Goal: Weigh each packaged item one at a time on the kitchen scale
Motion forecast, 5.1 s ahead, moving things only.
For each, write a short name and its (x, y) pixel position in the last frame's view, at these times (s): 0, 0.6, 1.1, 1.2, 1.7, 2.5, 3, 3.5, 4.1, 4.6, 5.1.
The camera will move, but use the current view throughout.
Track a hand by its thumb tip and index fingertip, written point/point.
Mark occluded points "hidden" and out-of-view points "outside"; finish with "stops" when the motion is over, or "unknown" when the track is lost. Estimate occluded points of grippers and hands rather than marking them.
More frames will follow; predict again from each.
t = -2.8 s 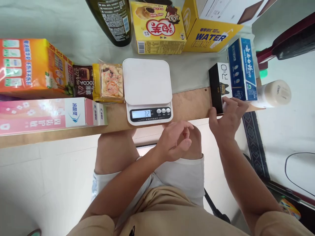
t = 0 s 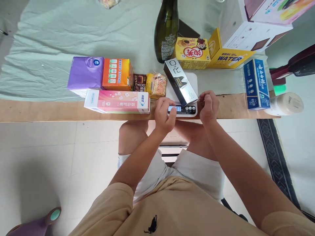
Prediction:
black and silver R&O toothpaste box: (181, 81) (181, 81) (181, 81) (181, 82) (205, 72) (115, 97) (110, 95) stops
blue Yunnan Baiyao toothpaste box: (256, 83) (256, 83) (256, 83) (256, 83) (256, 83) (256, 83) (256, 83) (256, 83) (266, 82) (263, 79) (258, 103)
left hand: (174, 107)/(175, 108) (174, 106)/(176, 108) (174, 107)/(176, 108) (174, 107)/(176, 108) (142, 112)/(151, 111) (64, 100)/(80, 92) (38, 115)/(51, 101) (202, 115)/(200, 132) (252, 104)/(254, 102) (253, 96)/(255, 92) (254, 107)/(250, 105)
right hand: (206, 95)/(199, 99) (206, 95)/(201, 99) (198, 98)/(200, 93) (186, 101)/(194, 90) (209, 95)/(221, 89) (136, 113)/(136, 99) (156, 114)/(161, 92) (220, 140)/(217, 137) (255, 104)/(272, 99) (251, 99)/(254, 94) (243, 124)/(257, 121)

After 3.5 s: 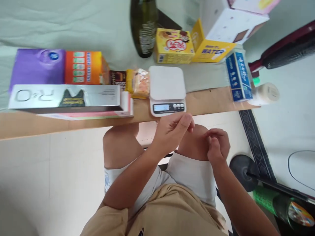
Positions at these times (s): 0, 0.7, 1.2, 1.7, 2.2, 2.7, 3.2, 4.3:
blue Yunnan Baiyao toothpaste box: (239, 76) (248, 74) (245, 72) (244, 95) (201, 85) (170, 72) (167, 70) (168, 69)
left hand: (192, 113)/(192, 133) (238, 97)/(239, 95) (237, 89)/(238, 85) (240, 100)/(236, 98) (167, 100)/(166, 67) (170, 112)/(167, 83) (161, 106)/(158, 94) (168, 115)/(165, 92)
right hand: (212, 137)/(208, 134) (239, 97)/(254, 91) (235, 92)/(237, 87) (231, 117)/(243, 113) (206, 121)/(226, 107) (181, 102)/(191, 87) (196, 103)/(196, 88) (185, 108)/(195, 85)

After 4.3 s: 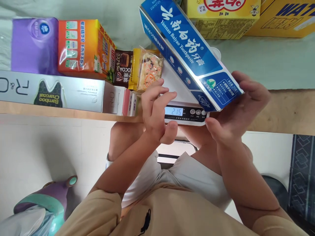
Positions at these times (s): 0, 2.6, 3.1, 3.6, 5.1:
blue Yunnan Baiyao toothpaste box: (190, 56) hidden outside stops

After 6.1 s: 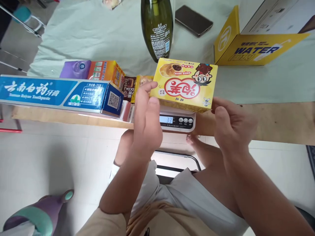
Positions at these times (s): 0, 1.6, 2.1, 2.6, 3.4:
yellow puff snack box: (185, 85) outside (101, 50) (103, 52) (103, 52)
dark green pump bottle: (157, 25) (157, 25) (157, 25) (157, 25) (161, 18)
right hand: (218, 107)/(208, 97) (96, 26)/outside (114, 50)/(120, 38) (134, 27)/(144, 27) (148, 43)/(168, 20)

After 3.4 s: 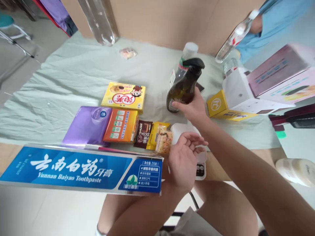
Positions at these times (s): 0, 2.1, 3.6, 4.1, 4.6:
dark green pump bottle: (183, 88) (220, 132) (158, 100) (156, 98) (156, 98)
clear plastic bottle with green label: (183, 62) (183, 62) (183, 62) (183, 62) (183, 72)
right hand: (172, 102)/(186, 88) (210, 155)/(222, 135) (150, 120)/(157, 100) (184, 99)/(190, 91) (171, 89)/(179, 72)

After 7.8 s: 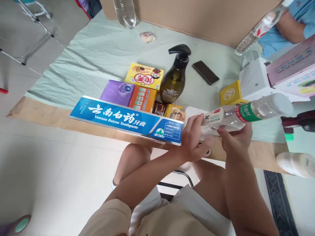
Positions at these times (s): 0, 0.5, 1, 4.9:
clear plastic bottle with green label: (236, 116) (200, 51) (177, 58) (204, 64)
left hand: (211, 140)/(207, 114) (208, 137)/(203, 112) (205, 133)/(200, 113) (201, 137)/(193, 107)
right hand: (214, 127)/(228, 114) (183, 75)/(197, 63) (169, 84)/(174, 71) (247, 132)/(237, 125)

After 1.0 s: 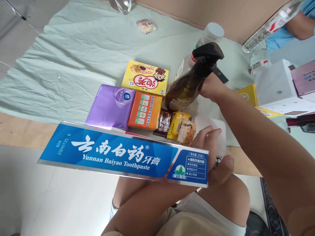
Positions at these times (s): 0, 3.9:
clear plastic bottle with green label: (193, 58) (249, 75)
left hand: (231, 157)/(220, 129) (228, 165)/(214, 124)
right hand: (179, 89)/(183, 73) (269, 148)/(255, 138)

